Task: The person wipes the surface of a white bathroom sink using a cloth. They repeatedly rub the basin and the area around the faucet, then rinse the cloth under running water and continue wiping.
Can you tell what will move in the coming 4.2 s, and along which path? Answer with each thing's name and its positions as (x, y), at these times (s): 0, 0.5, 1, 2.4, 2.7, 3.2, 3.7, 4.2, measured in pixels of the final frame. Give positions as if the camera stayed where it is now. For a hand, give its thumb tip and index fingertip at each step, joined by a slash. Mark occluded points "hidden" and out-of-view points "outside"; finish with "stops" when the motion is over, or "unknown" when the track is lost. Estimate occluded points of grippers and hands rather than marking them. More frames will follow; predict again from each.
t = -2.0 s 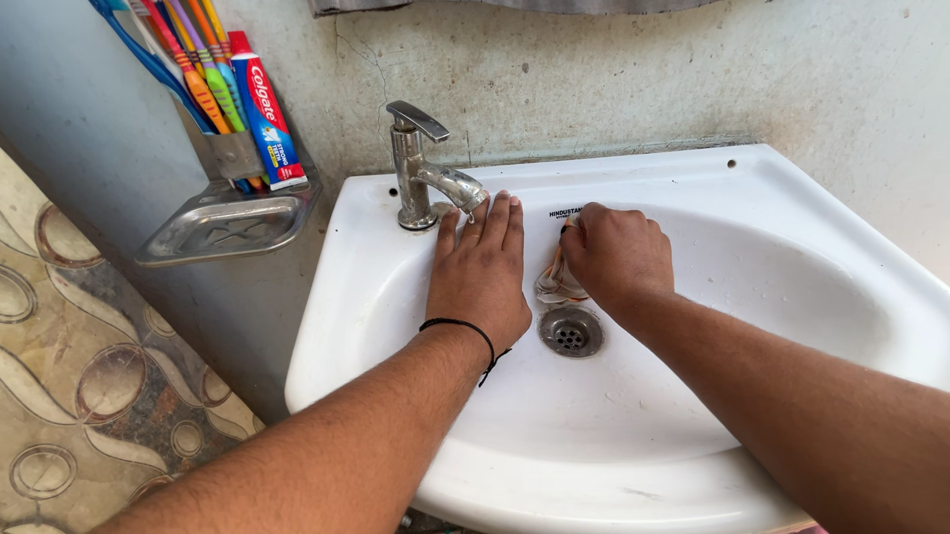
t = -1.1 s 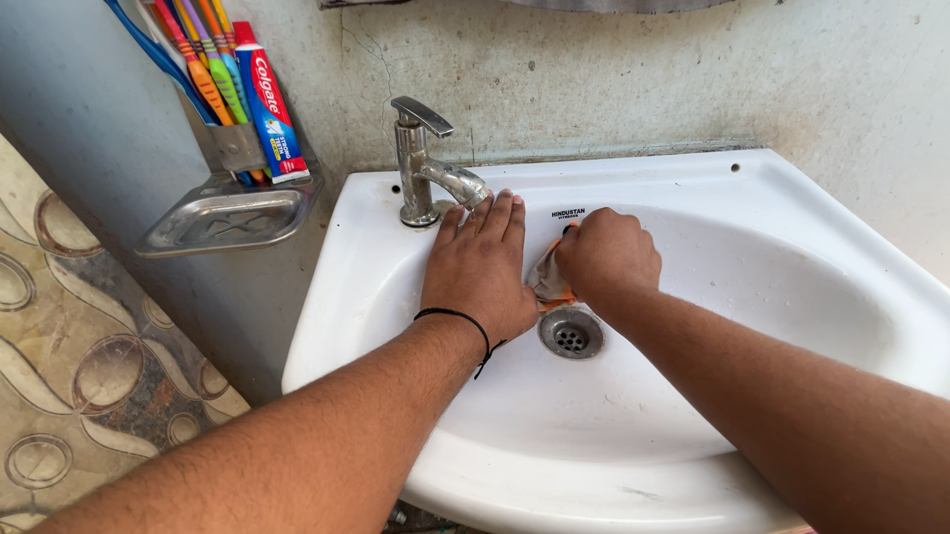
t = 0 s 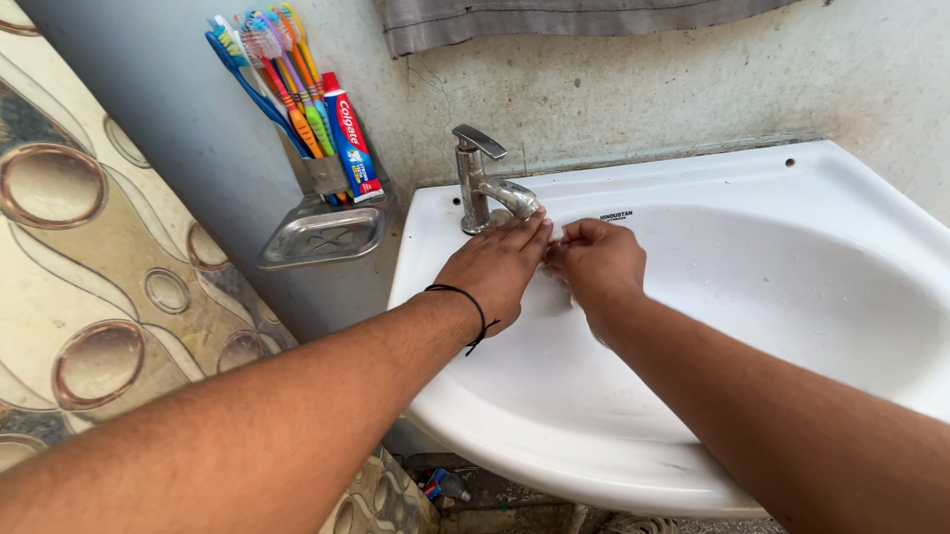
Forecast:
white and orange cloth: (557, 277) (559, 271) (564, 286) (539, 303) (506, 315) (519, 318) (535, 313) (567, 302)
left hand: (495, 275)/(542, 221) (442, 294)/(506, 242) (439, 300)/(508, 237) (440, 293)/(506, 237) (451, 295)/(506, 238) (445, 295)/(504, 238) stops
right hand: (553, 249)/(555, 249) (555, 257)/(562, 254) (561, 264)/(568, 260) (536, 283)/(545, 278) (493, 301)/(506, 299) (501, 304)/(516, 304) (523, 299)/(532, 300) (561, 278)/(576, 272)

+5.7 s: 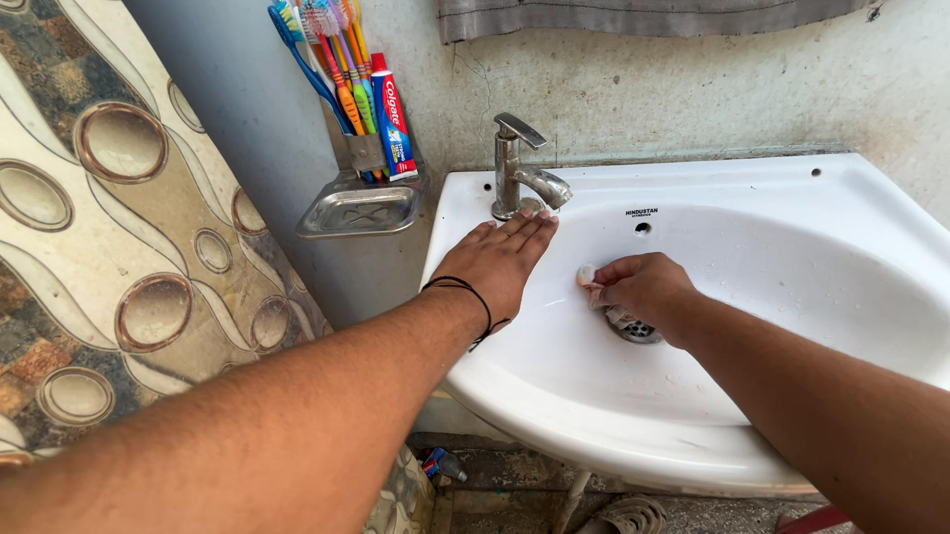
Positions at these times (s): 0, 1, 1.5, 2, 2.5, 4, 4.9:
white and orange cloth: (600, 295) (605, 296) (601, 298) (564, 306) (622, 297) (640, 309) (648, 319)
left hand: (502, 267)/(555, 215) (503, 272)/(554, 217) (498, 274)/(553, 218) (495, 279)/(548, 237) (583, 329)/(595, 281) (628, 300)/(623, 285) (644, 325)/(655, 316)
right hand: (596, 298)/(596, 284) (599, 280)/(602, 282) (596, 278)/(601, 278) (566, 268)/(568, 279) (638, 269)/(632, 275) (680, 280)/(674, 274) (693, 324)/(681, 320)

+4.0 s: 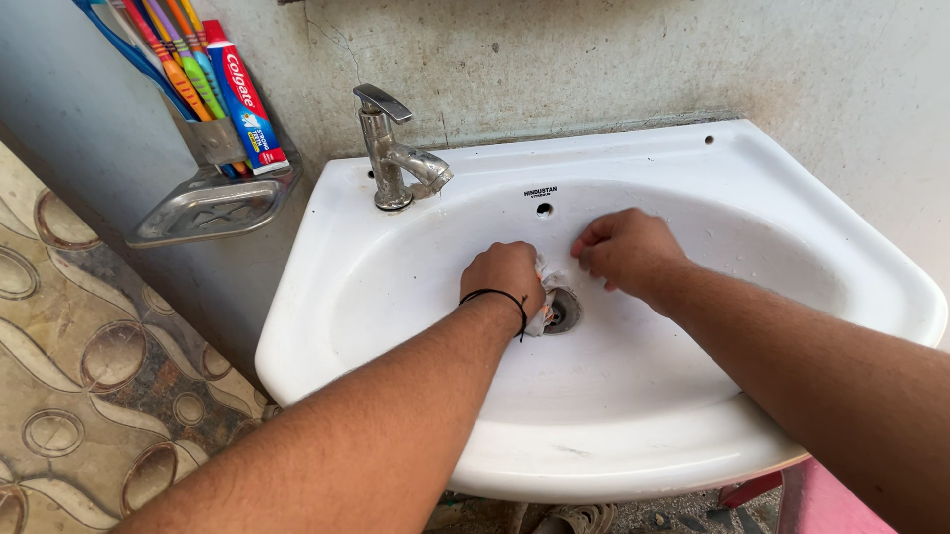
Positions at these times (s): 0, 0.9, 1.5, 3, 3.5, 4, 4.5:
white and orange cloth: (543, 297) (552, 307) (555, 308) (542, 301) (540, 291) (561, 283) (557, 288)
left hand: (531, 289)/(527, 273) (550, 313)/(560, 302) (551, 306)/(560, 300) (556, 256)/(544, 269) (555, 247)/(551, 264) (585, 269)/(553, 254) (564, 235)/(564, 256)
right hand: (576, 264)/(573, 258) (593, 308)/(583, 305) (583, 320)/(576, 316) (584, 279)/(585, 281) (582, 266)/(581, 279) (588, 255)/(581, 266) (575, 238)/(593, 268)

